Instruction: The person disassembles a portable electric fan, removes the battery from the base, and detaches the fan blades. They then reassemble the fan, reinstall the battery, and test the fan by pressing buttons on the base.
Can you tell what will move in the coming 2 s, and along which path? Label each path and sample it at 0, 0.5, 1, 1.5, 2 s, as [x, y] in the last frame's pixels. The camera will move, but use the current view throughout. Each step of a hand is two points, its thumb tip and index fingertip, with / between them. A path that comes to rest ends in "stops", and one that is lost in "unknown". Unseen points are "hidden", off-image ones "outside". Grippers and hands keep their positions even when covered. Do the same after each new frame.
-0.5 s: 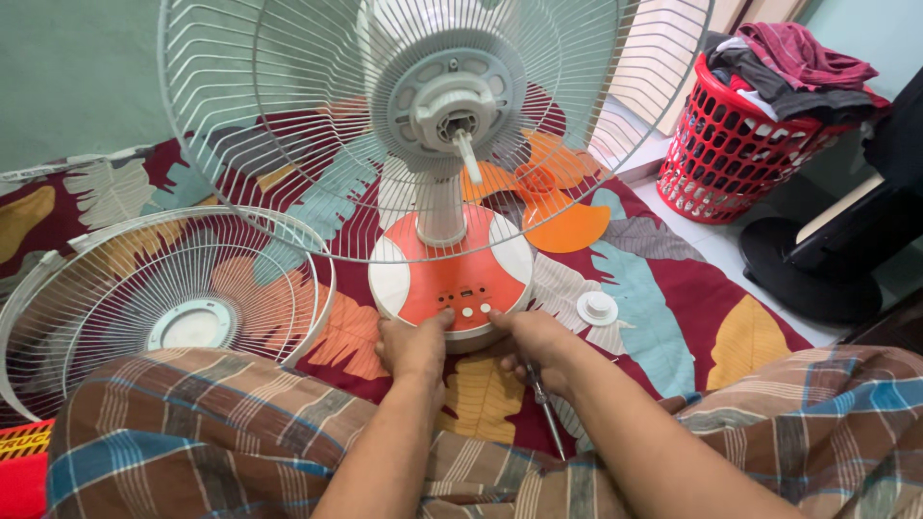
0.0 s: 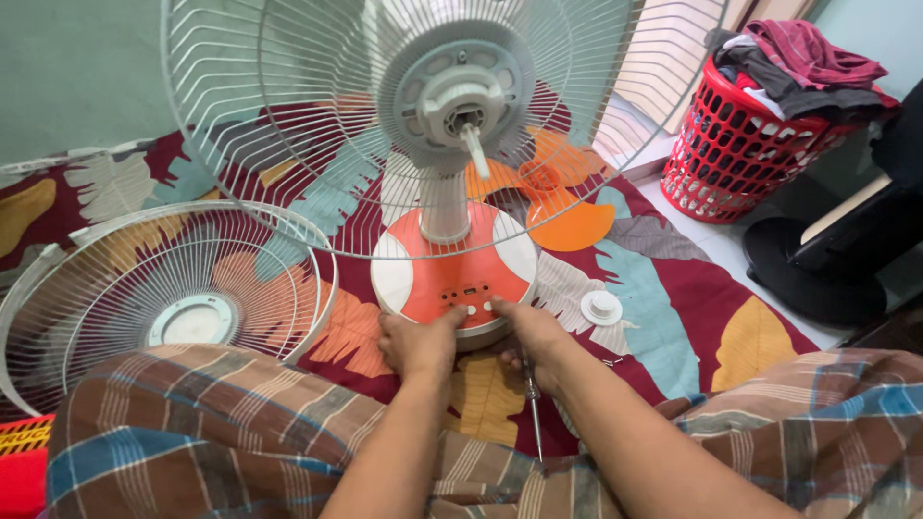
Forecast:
screwdriver: [532, 396] [536, 400] [543, 399] [542, 315] [533, 319]
left hand: [464, 310]/[387, 315] [468, 311]/[379, 320] [462, 309]/[379, 320] [454, 309]/[384, 318] [278, 248]/[254, 244]
right hand: [492, 299]/[491, 325] [490, 306]/[491, 330] [499, 299]/[497, 330] [479, 150]/[476, 193] [495, 157]/[475, 185]

